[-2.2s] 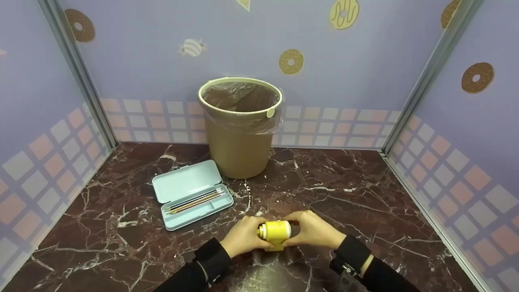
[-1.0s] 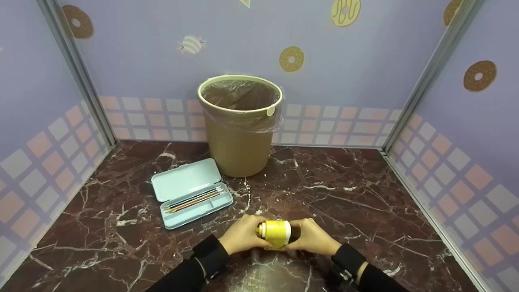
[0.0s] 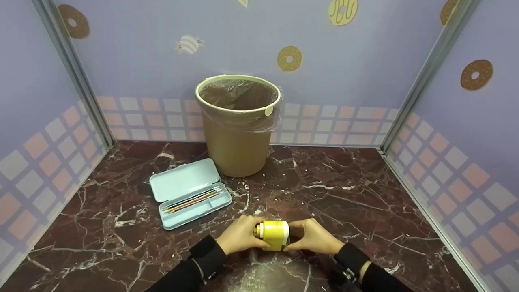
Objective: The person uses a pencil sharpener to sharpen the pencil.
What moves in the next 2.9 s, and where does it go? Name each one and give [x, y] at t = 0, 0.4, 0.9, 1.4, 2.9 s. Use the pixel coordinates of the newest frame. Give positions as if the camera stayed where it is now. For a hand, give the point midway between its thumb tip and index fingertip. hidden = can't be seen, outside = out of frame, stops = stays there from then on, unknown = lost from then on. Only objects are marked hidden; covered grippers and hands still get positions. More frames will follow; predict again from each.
transparent yellow shavings drawer: hidden [288, 242] [299, 239] [301, 223] [258, 94]
right hand: [279, 237] [282, 236] [298, 236] [302, 221] [259, 93]

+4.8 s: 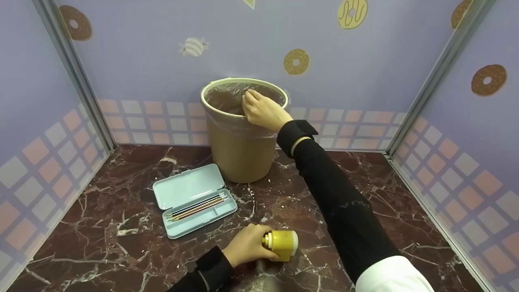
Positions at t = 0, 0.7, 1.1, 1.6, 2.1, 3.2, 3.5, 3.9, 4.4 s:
transparent yellow shavings drawer: [246, 103] [252, 99] [259, 98] [258, 97] [261, 105] [305, 211] [312, 230] [308, 251] [301, 250]
right hand: [243, 99] [252, 91] [257, 95] [257, 96] [262, 105] [306, 209] [314, 227] [309, 245] [302, 244]

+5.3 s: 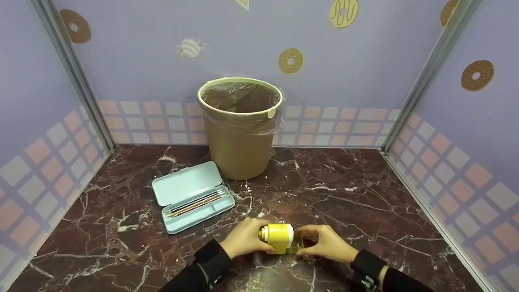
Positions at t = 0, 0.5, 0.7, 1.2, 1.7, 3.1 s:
yellow pencil sharpener: [277, 236] [277, 236] [277, 236] [277, 236] [279, 235] [360, 218]
left hand: [269, 239] [270, 239] [270, 238] [270, 238] [271, 237] [240, 185]
right hand: [293, 239] [286, 238] [281, 238] [279, 240] [279, 237] [361, 227]

